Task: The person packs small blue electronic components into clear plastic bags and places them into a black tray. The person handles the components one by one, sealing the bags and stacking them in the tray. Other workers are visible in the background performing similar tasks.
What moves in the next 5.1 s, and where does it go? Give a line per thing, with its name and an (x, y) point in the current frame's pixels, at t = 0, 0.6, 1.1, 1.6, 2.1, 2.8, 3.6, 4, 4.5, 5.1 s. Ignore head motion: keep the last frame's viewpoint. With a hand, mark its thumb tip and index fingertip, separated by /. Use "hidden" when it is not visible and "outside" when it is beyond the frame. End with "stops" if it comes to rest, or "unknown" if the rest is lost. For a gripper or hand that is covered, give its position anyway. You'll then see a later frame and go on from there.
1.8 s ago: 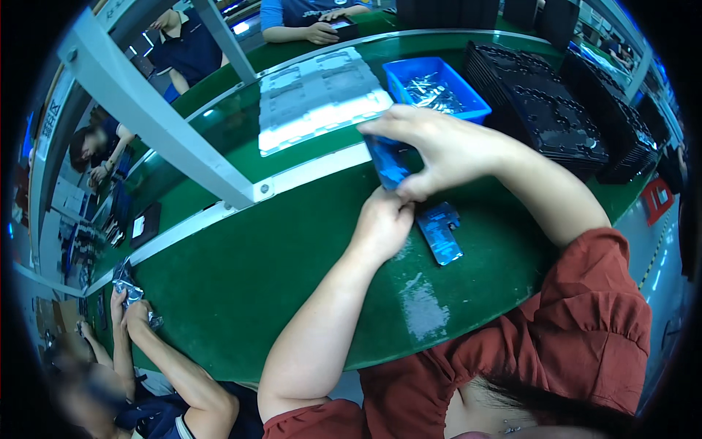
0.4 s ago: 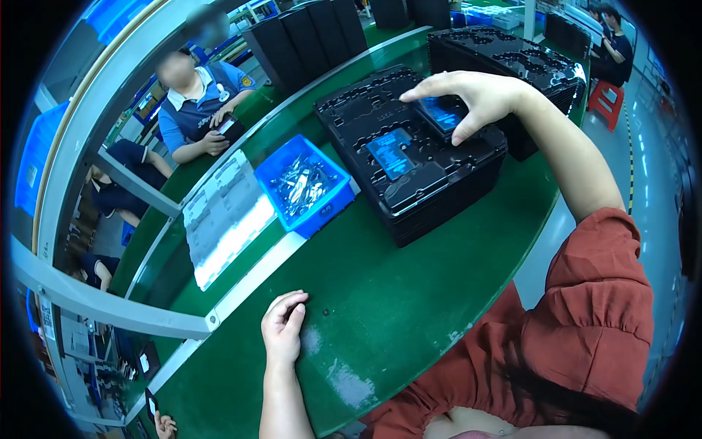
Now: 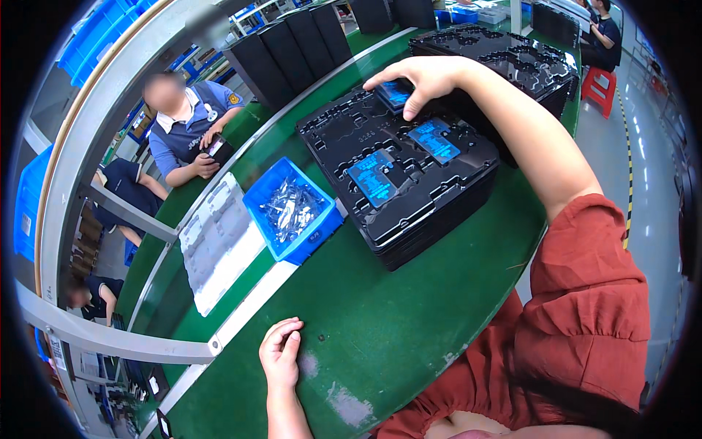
blue circuit board: (395, 93) (329, 129) (329, 129) (329, 129) hidden hidden hidden hidden hidden hidden
black plastic tray: (501, 57) (501, 57) (490, 51) (439, 14) (390, 119) (394, 130) stops
left hand: (297, 334)/(299, 325) (300, 335)/(301, 326) (301, 332)/(302, 323) (300, 328)/(302, 319) (306, 328)/(306, 319) (307, 328)/(308, 319) (325, 329)/(323, 319) (323, 332)/(320, 323) (328, 332)/(325, 321) (329, 332)/(326, 321)
right hand: (412, 119)/(365, 84) (338, 116)/(311, 84) (540, 109)/(519, 76) (475, 56)/(456, 27) (398, 238)/(377, 198) (398, 409)/(355, 410) (429, 410)/(393, 418) stops

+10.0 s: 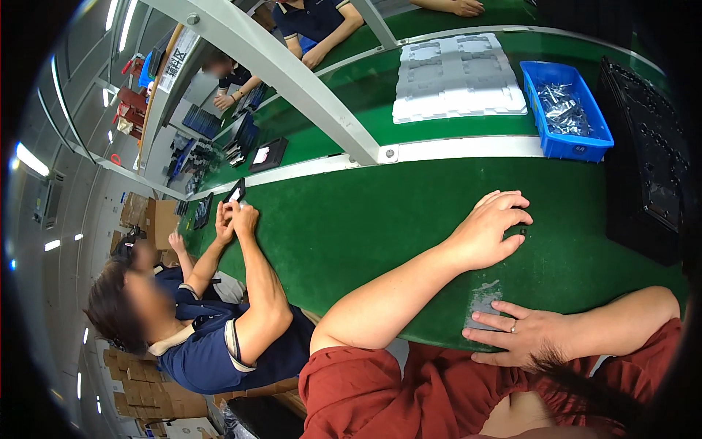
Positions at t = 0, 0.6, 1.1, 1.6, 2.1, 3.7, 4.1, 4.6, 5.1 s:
right hand: (512, 366)/(478, 356) (513, 364)/(479, 354) (498, 364)/(471, 357) (488, 362)/(466, 353) (500, 365)/(474, 356) unknown

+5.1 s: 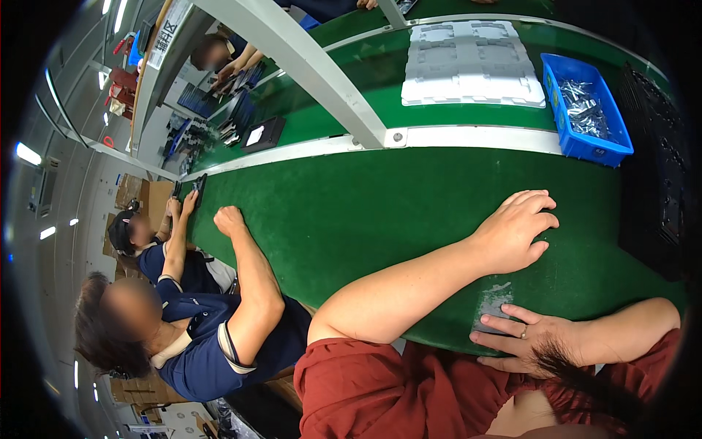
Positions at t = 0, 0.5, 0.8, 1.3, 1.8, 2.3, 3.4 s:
translucent anti-static bag: (199, 185) (199, 185) (199, 185) (199, 185) (199, 185) (199, 185) (535, 229)
translucent anti-static bag: hidden hidden hidden hidden hidden (297, 212) (406, 219)

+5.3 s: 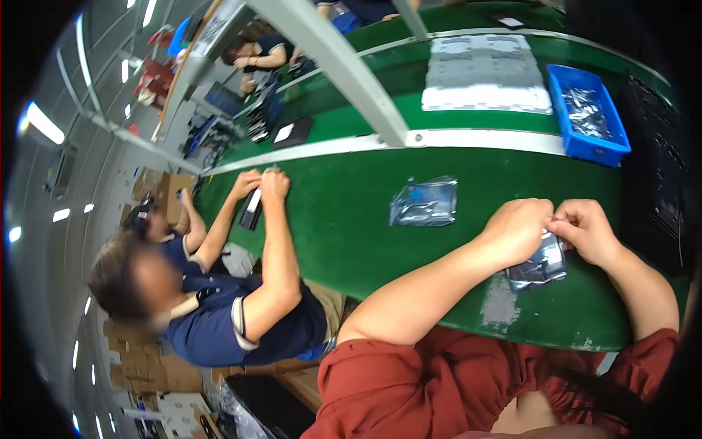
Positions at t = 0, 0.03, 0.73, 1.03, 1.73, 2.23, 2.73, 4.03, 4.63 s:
translucent anti-static bag: (537, 260) (533, 263) (528, 277) (548, 268) (557, 273) (538, 217) (544, 219) (552, 226) (559, 217)
left hand: (545, 220)/(539, 221) (547, 222)/(540, 223) (570, 241)/(565, 241) (556, 241)/(547, 243) (558, 234)/(555, 235) (513, 159)/(511, 165) (512, 158)/(510, 165) (521, 174)/(526, 168) (533, 220)/(546, 203)
right hand: (548, 223)/(556, 230) (548, 225)/(557, 231) (570, 250)/(582, 250) (553, 271)/(573, 272) (562, 276)/(573, 269) (602, 196)/(600, 183) (592, 114)/(589, 105) (548, 220)/(535, 196) (556, 203)/(548, 181)

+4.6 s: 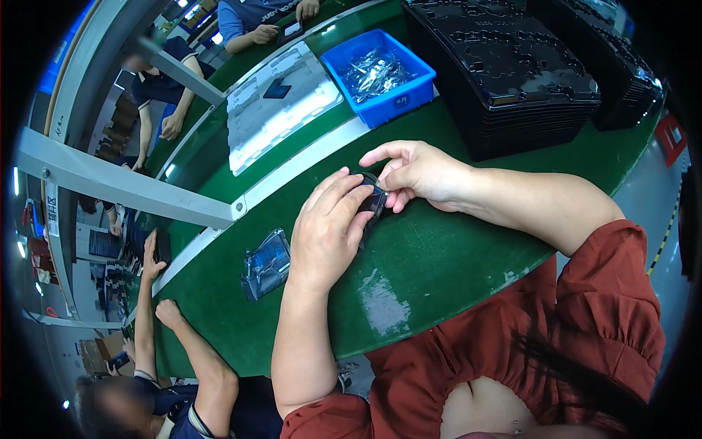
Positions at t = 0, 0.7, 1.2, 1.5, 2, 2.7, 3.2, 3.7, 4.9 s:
translucent anti-static bag: (370, 206) (375, 213) (372, 211) (326, 223) (310, 213) stops
translucent anti-static bag: (267, 264) (267, 264) (267, 264) (267, 264) (276, 262) (365, 265) (364, 275) (327, 242) (372, 235)
blue circuit board: hidden hidden (379, 165) (410, 187) (415, 207) (410, 194) (407, 184) stops
left hand: (367, 215)/(366, 193) (373, 212)/(370, 206) (360, 204)/(342, 175) (307, 181)/(288, 181) (268, 234)/(265, 232) (364, 222)/(363, 219) (357, 218)/(358, 223) (302, 188)/(309, 195) (367, 220)/(363, 217)
right hand: (380, 183)/(365, 166) (381, 184)/(378, 179) (386, 143)/(386, 149) (403, 152)/(408, 161) (395, 179)/(395, 176) (378, 230)/(384, 220) (402, 270)/(416, 256) (367, 74)/(352, 56) (379, 193)/(389, 190)

